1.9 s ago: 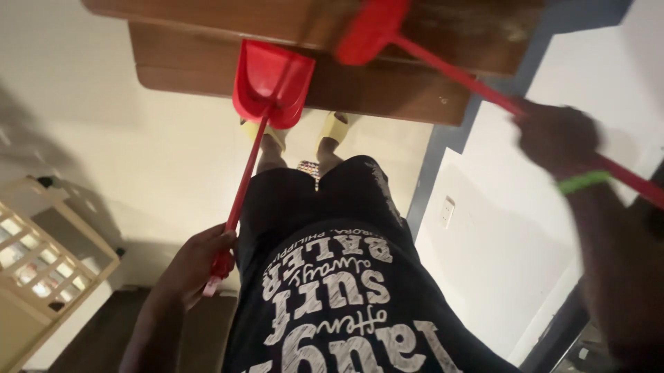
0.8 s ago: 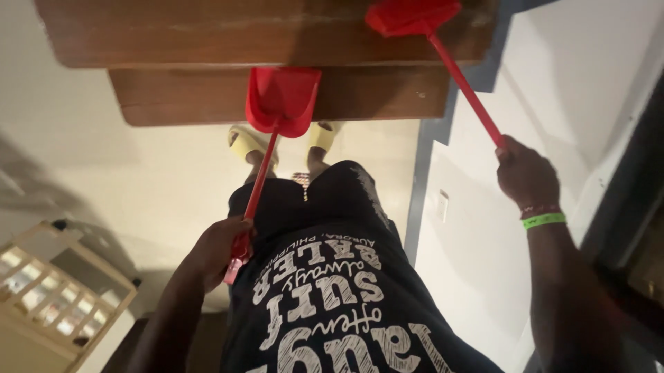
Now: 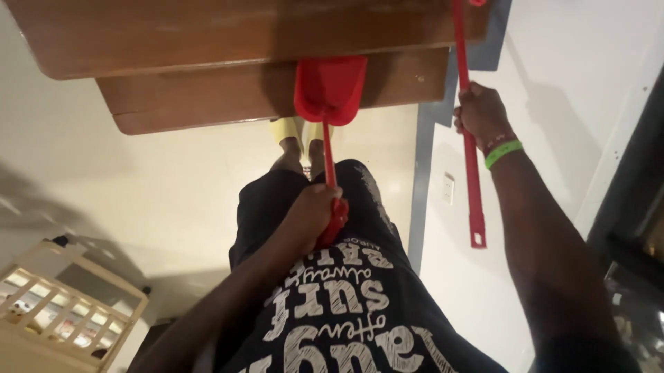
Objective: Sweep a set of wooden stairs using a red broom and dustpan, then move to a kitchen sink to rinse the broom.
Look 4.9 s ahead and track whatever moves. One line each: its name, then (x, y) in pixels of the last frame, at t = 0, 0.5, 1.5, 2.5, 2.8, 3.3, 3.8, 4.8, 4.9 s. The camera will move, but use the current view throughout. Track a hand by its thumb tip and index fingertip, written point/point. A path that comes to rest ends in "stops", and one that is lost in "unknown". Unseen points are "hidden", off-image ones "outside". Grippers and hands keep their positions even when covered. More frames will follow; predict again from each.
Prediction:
red broom: (464, 73) (387, 119) (401, 128) (424, 102) (387, 61) (472, 115) (486, 70) (508, 114) (520, 124)
red long-handled dustpan: (326, 114) (313, 117) (344, 119) (334, 114) (340, 112) (344, 111) (310, 118) stops
left hand: (339, 189)/(343, 202) (340, 186)/(345, 198) (369, 189)/(377, 200) (355, 185)/(363, 205) (355, 189)/(361, 205) (342, 188)/(351, 197) (302, 209)/(313, 219) (287, 217)/(300, 226) (291, 213)/(301, 224)
right hand: (460, 91)/(454, 94) (407, 155)/(399, 173) (434, 170)/(427, 159) (462, 163)/(461, 141) (403, 95)/(402, 81) (495, 172)/(497, 151) (489, 104)/(494, 90) (529, 145)/(524, 153) (549, 171)/(542, 167)

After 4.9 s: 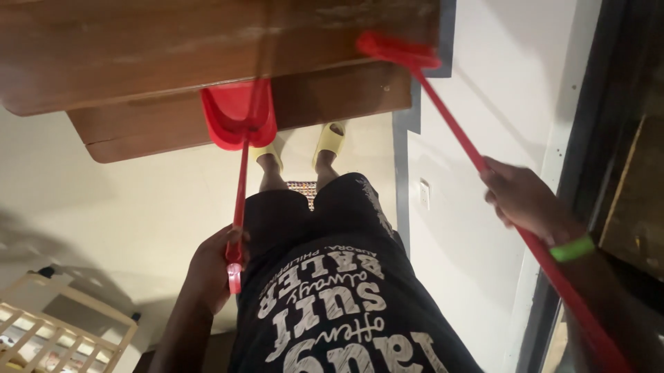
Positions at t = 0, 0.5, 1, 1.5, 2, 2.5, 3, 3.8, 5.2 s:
red broom: (452, 124) (540, 56) (456, 161) (469, 108) (428, 89) (447, 105) (448, 65) (432, 110) (361, 71)
red long-handled dustpan: (246, 135) (247, 130) (246, 137) (247, 135) (251, 134) (248, 139) (265, 135) (241, 150) (168, 174)
left hand: (235, 230)/(246, 240) (231, 226)/(244, 236) (231, 228)/(243, 237) (226, 234)/(239, 243) (230, 234)/(243, 242) (228, 239)/(240, 245) (232, 232)/(242, 240) (207, 250)/(221, 259) (153, 284)/(169, 292)
right hand: (481, 168)/(481, 165) (546, 95)/(540, 98) (510, 205)/(507, 197) (484, 138)/(482, 152) (455, 133)/(457, 112) (465, 134)/(471, 139) (449, 84)/(449, 82) (444, 135)/(445, 138) (372, 108)/(375, 108)

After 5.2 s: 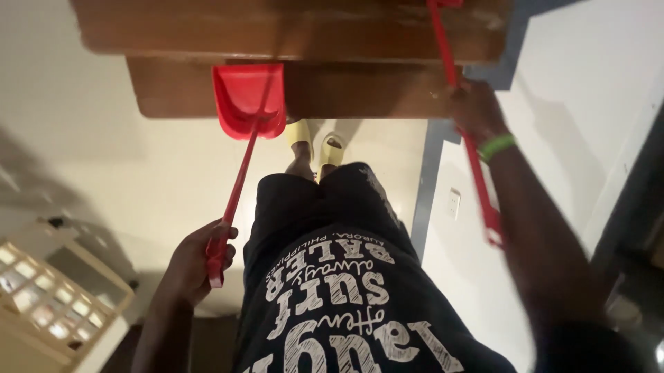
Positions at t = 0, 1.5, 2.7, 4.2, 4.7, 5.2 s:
red broom: (448, 62) (318, 124) (211, 128) (143, 148) (229, 125) (266, 163)
red long-handled dustpan: (257, 120) (154, 184) (126, 234) (93, 240) (87, 229) (100, 215)
left hand: (222, 225)/(234, 237) (149, 282)/(162, 286) (133, 321)/(151, 316) (90, 309)/(106, 295) (45, 301)/(76, 296) (34, 283)/(78, 278)
right hand: (450, 100)/(452, 100) (348, 168)/(353, 160) (143, 94)/(151, 88) (196, 176)/(209, 174) (271, 158)/(280, 156) (306, 215)/(301, 203)

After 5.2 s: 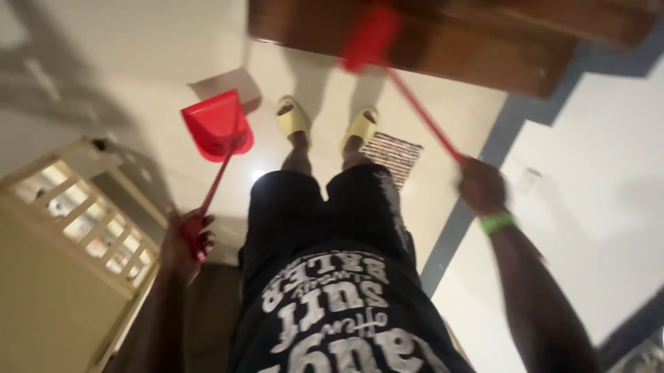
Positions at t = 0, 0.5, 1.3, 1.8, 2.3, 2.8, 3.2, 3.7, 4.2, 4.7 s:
red broom: (423, 114) (403, 73) (488, 120) (533, 128) (538, 109) (571, 149) (587, 130) (601, 135) (612, 153) (579, 172)
red long-handled dustpan: (230, 145) (265, 149) (295, 137) (307, 134) (318, 135) (315, 124) (300, 131) (299, 122) (320, 124) (320, 129)
left hand: (166, 212)/(204, 212) (177, 237)/(209, 240) (218, 204)/(239, 215) (221, 210)/(241, 220) (232, 198)/(252, 211) (231, 193)/(245, 209) (196, 199)/(220, 214) (194, 187)/(215, 206) (231, 181)/(246, 200) (227, 193)/(242, 210)
right hand: (466, 174)/(458, 161) (423, 103)/(426, 104) (513, 172)/(507, 166) (545, 172)/(544, 172) (553, 153)/(549, 158) (585, 189)/(581, 196) (594, 144)/(578, 153) (599, 166)/(602, 158) (621, 185)/(617, 180) (607, 201)/(600, 217)

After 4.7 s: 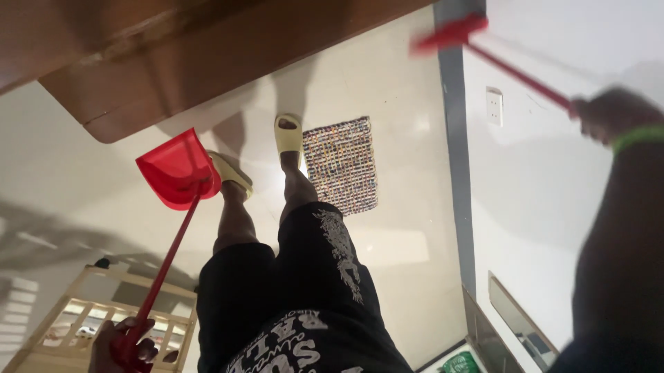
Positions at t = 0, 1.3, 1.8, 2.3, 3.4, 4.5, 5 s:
red broom: (524, 79) (490, 74) (458, 50) (483, 83) (432, 184) (275, 285) (230, 186)
red long-handled dustpan: (197, 191) (200, 187) (200, 188) (189, 197) (186, 220) (155, 264) (172, 265)
left hand: (107, 320)/(134, 323) (122, 321)/(139, 321) (125, 322)/(146, 317) (126, 327)/(144, 318) (134, 319)/(148, 315) (140, 333)/(157, 327) (166, 331)/(182, 323)
right hand: (576, 105)/(580, 128) (522, 93)/(519, 113) (475, 98)/(469, 88) (551, 138)/(553, 132) (440, 232)/(439, 238) (336, 322)/(303, 278) (234, 191)/(251, 168)

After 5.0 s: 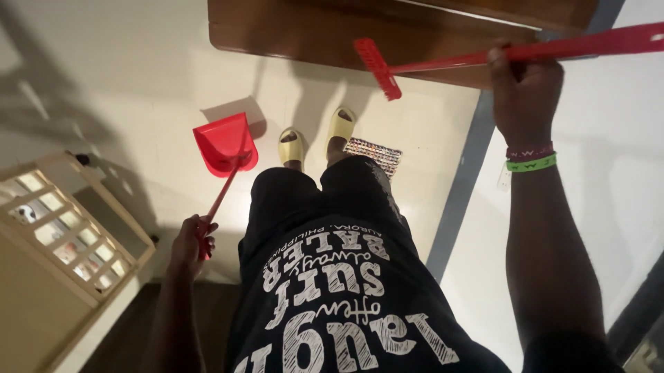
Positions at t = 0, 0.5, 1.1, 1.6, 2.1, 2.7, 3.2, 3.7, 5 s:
red broom: (467, 60) (470, 32) (489, 35) (462, 82) (395, 99) (403, 64) (507, 158) (447, 72) (477, 112)
red long-handled dustpan: (237, 162) (260, 158) (272, 153) (268, 144) (270, 149) (270, 153) (272, 139) (281, 117) (281, 96)
left hand: (195, 218)/(210, 220) (217, 223)/(232, 225) (226, 220)/(242, 222) (227, 216)/(242, 215) (227, 217)/(242, 218) (225, 216)/(239, 219) (226, 192)/(240, 196) (229, 171)/(242, 176) (226, 133)/(246, 155)
right hand: (487, 55)/(487, 56) (483, 28)/(491, 27) (501, 25)/(506, 27) (493, 75)/(466, 84) (456, 146)/(458, 161) (457, 117)/(456, 113) (553, 213)/(552, 215) (492, 134)/(487, 135) (502, 175)/(501, 181)

